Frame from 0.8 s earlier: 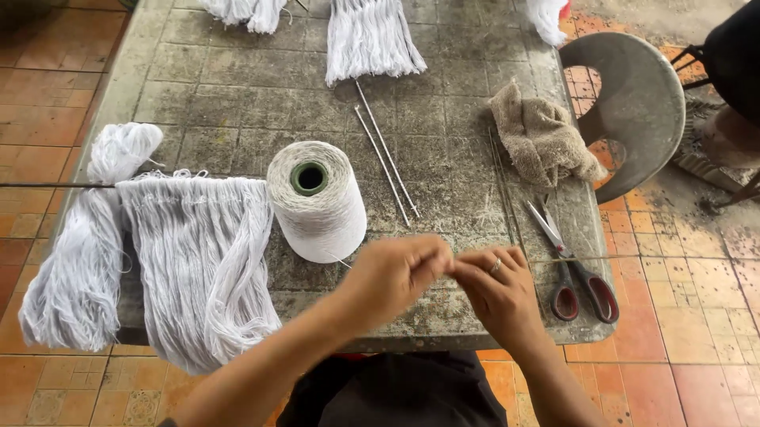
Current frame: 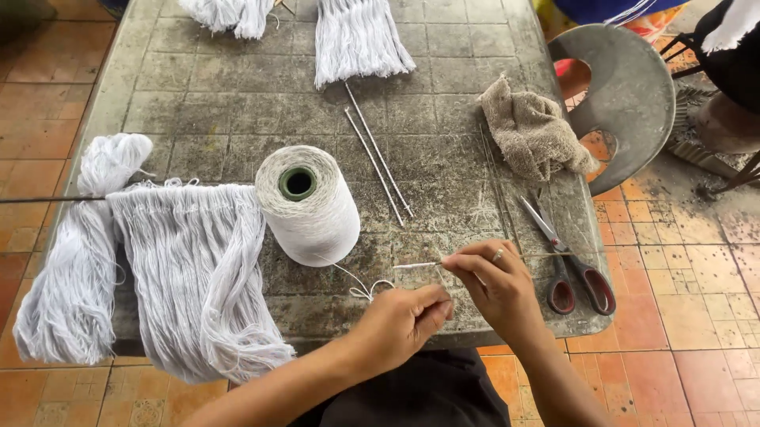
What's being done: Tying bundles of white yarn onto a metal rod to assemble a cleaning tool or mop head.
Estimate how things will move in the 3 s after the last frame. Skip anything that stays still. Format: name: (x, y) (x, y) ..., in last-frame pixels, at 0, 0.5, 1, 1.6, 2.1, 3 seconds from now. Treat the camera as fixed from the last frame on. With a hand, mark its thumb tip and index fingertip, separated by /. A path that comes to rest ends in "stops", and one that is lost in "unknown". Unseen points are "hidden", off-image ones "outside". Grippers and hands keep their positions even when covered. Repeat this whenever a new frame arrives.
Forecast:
thin metal rod with yarn-wrapped tip: (508, 257) (504, 261) (508, 261) (498, 272) (501, 270) (499, 260)
strand of white yarn: (370, 289) (362, 292) (363, 289) (378, 314) (383, 318) (377, 285)
left hand: (450, 309)/(440, 322) (451, 302)/(446, 310) (450, 288)/(448, 298) (424, 237)/(429, 248) (435, 248)/(416, 264) (453, 299)/(450, 312)
right hand: (450, 268)/(447, 261) (447, 264)/(441, 268) (455, 265)/(450, 268) (447, 277)/(432, 281) (446, 283)/(437, 275) (450, 263)/(447, 264)

